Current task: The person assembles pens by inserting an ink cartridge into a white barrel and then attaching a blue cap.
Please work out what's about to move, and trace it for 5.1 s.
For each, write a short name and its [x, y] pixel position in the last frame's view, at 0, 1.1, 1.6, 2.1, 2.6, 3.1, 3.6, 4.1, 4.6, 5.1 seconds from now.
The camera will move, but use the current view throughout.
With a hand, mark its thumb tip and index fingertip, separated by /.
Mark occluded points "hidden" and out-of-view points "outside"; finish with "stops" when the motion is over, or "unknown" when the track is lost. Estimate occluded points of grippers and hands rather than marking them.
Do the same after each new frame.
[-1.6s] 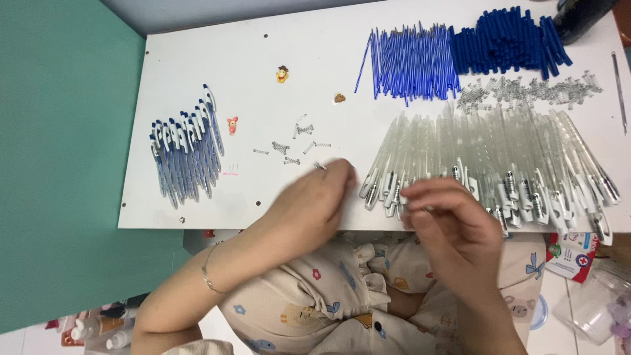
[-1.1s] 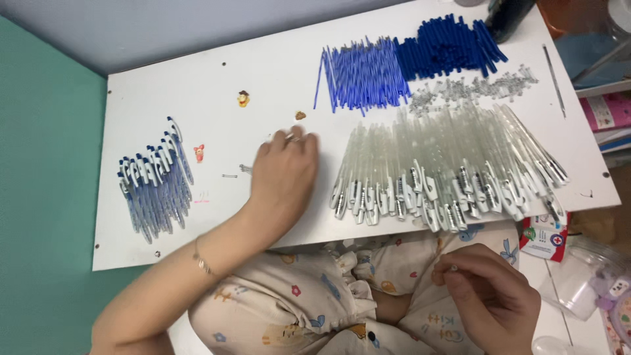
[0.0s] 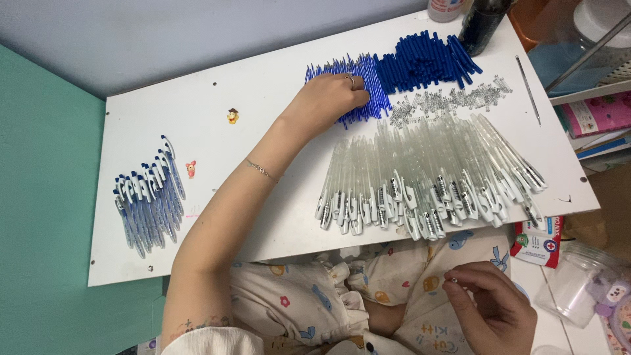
small metal spring: [455, 281] [475, 237] [481, 248] [480, 266] [486, 264] [483, 247] hidden hidden hidden hidden
blue ink cartridge: hidden [465, 178] [475, 215] [520, 264] [553, 269] [567, 261] [425, 164] hidden hidden hidden
clear and white pen barrel: hidden hidden hidden hidden hidden [455, 240] [425, 179] [413, 181] [411, 192] [430, 198]
dark blue pen cap: hidden hidden hidden hidden hidden hidden hidden hidden [520, 57] [432, 144]
left hand: [341, 99]/[349, 103] [458, 163]/[464, 156] [476, 204]/[491, 205] [454, 231]/[482, 237] [408, 209]/[416, 209] [455, 252]/[471, 235] [424, 178]/[441, 162] [413, 179]/[428, 167] [412, 174]/[430, 151] [420, 184]/[421, 137]
right hand: [447, 283]/[450, 276] [472, 240]/[476, 230] [477, 248]/[485, 242] [477, 268]/[484, 267] [486, 263]/[494, 259] [477, 245]/[487, 236] [513, 70]/[510, 71] [483, 81]/[482, 83] [534, 52]/[536, 38] [444, 109]/[444, 108]

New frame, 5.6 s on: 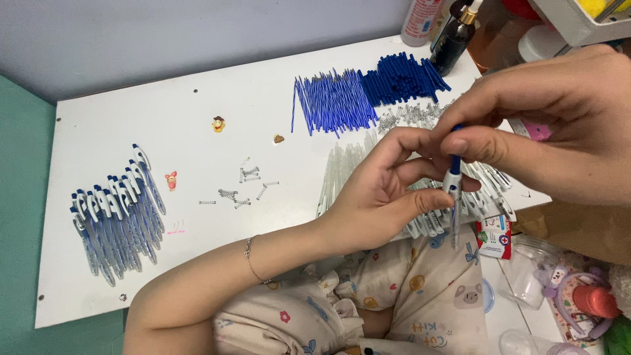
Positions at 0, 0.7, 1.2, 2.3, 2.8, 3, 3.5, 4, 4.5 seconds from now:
clear and white pen barrel: [455, 202] [443, 204] [445, 215] [234, 114] hidden hidden hidden hidden hidden
dark blue pen cap: [456, 153] [451, 164] hidden [244, 102] hidden hidden hidden hidden hidden
small metal spring: [207, 202] [207, 202] [207, 202] [207, 202] [207, 202] [207, 202] [302, 229] [401, 256] hidden
blue ink cartridge: [294, 106] [294, 106] [294, 106] [294, 106] [294, 106] [294, 106] [294, 106] [294, 106] [278, 101]
left hand: [446, 196]/[445, 152] [441, 197]/[431, 142] [437, 201]/[427, 147] [253, 131]/[231, 110] [97, 189]/[84, 180] [143, 191]/[147, 177] [283, 231]/[288, 225] [383, 224]/[386, 232] [261, 126]/[261, 114]
right hand: [443, 140]/[435, 137] [443, 155]/[436, 150] [440, 169]/[413, 160] unknown

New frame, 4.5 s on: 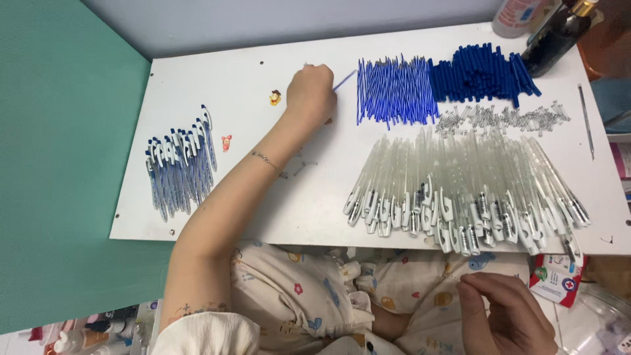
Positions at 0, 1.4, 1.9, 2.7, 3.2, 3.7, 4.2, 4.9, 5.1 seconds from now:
small metal spring: hidden [508, 255] [548, 274] [559, 289] [531, 281] [562, 298] [566, 301] [536, 290] [565, 308]
blue ink cartridge: [340, 83] [479, 232] [485, 236] [490, 251] [491, 253] [493, 252] [492, 251] [495, 258] [494, 256]
left hand: [319, 107]/[321, 94] [435, 196]/[444, 204] [427, 199]/[444, 205] [441, 210]/[451, 222] [441, 210]/[452, 221] [443, 209]/[454, 221] [440, 208]/[452, 218] stops
right hand: [465, 279]/[468, 276] [532, 269]/[543, 271] [573, 276]/[581, 282] [587, 292]/[592, 296] [575, 289]/[582, 296] [593, 307]/[599, 312] [591, 303]/[604, 317] [578, 299]/[586, 308] [600, 309]/[597, 318]

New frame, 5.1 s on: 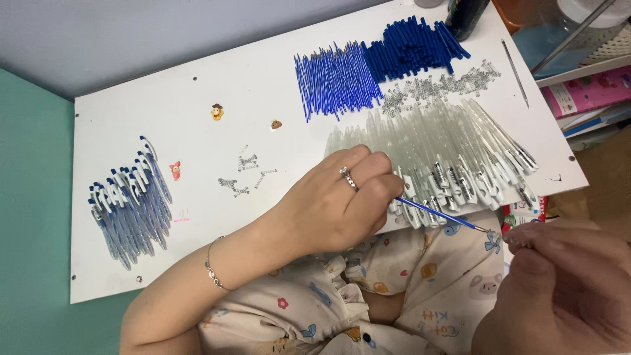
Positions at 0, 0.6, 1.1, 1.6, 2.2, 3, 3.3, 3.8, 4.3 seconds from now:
small metal spring: [517, 243] [501, 228] hidden hidden hidden hidden hidden hidden hidden
blue ink cartridge: [434, 212] [455, 216] [487, 213] [470, 233] [479, 223] [285, 134] [277, 140] [293, 154] [309, 162]
clear and white pen barrel: hidden hidden hidden hidden [452, 187] [282, 114] [274, 125] [295, 137] [307, 148]
dark blue pen cap: hidden hidden hidden hidden hidden hidden hidden [458, 34] [352, 78]
left hand: [376, 181]/[390, 188] [410, 200]/[413, 203] [398, 171]/[430, 172] [425, 173]/[443, 181] [434, 171]/[446, 176] [270, 93]/[277, 84] [267, 101]/[270, 94] [295, 125]/[306, 111] [299, 142]/[309, 131]
right hand: [532, 236]/[533, 244] [441, 227]/[488, 176] [483, 224]/[484, 215] [468, 222]/[465, 217] [465, 197]/[461, 192] [436, 57]/[439, 58] [450, 70]/[459, 74] [472, 40]/[478, 46] [362, 56]/[355, 52]

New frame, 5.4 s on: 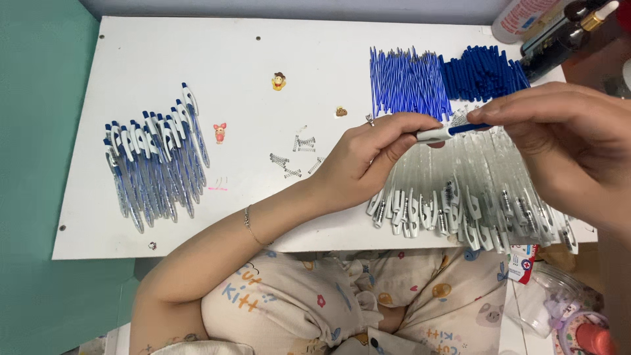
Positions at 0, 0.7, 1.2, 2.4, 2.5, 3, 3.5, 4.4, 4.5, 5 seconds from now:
clear and white pen barrel: [422, 137] [422, 153] [417, 167] hidden hidden hidden hidden hidden hidden hidden
small metal spring: hidden hidden hidden hidden hidden hidden hidden hidden [428, 281] [455, 291]
left hand: [409, 140]/[435, 123] [414, 144]/[444, 133] [417, 157]/[445, 159] [184, 94]/[154, 72] [144, 110]/[123, 101] [198, 133]/[159, 84] [245, 158]/[259, 159] [408, 275]/[396, 275] [429, 271]/[419, 277] [356, 95]/[350, 98]
right hand: [503, 111]/[484, 116] [457, 136]/[433, 126] [460, 135]/[445, 114] [469, 271]/[455, 254] [453, 272]/[445, 259] [417, 290]/[409, 277] [413, 291]/[408, 282] [407, 283]/[413, 268] [425, 283]/[429, 275] [462, 295]/[464, 291]

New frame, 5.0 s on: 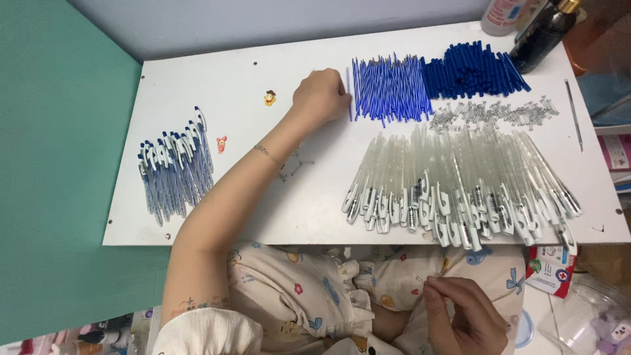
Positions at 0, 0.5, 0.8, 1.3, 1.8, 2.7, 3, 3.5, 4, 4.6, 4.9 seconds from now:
small metal spring: [422, 280] [420, 277] [427, 270] [433, 269] [477, 268] [514, 270] hidden hidden hidden hidden hidden
blue ink cartridge: [349, 95] [328, 98] [323, 95] [332, 78] [441, 143] [485, 246] [482, 263] [493, 285] [506, 283] [500, 273] [470, 263]
dark blue pen cap: hidden hidden hidden hidden hidden hidden hidden hidden [460, 69] [512, 89] [459, 182]
left hand: [343, 98]/[339, 101] [327, 99]/[320, 96] [318, 107]/[312, 107] [328, 96]/[330, 93] [382, 146]/[420, 130] [393, 232]/[460, 227] [453, 276]/[464, 254] [440, 82]/[471, 83] [450, 71]/[449, 65] [496, 70]/[502, 75] [445, 161]/[464, 164]
right hand: [428, 284]/[431, 280] [426, 281]/[429, 277] [430, 278]/[436, 273] [439, 274]/[442, 273] [488, 266]/[499, 261] [525, 267]/[528, 276] [487, 270]/[494, 268] [491, 301]/[491, 295] [503, 297]/[505, 290] [495, 288]/[497, 282] [469, 281]/[471, 274]

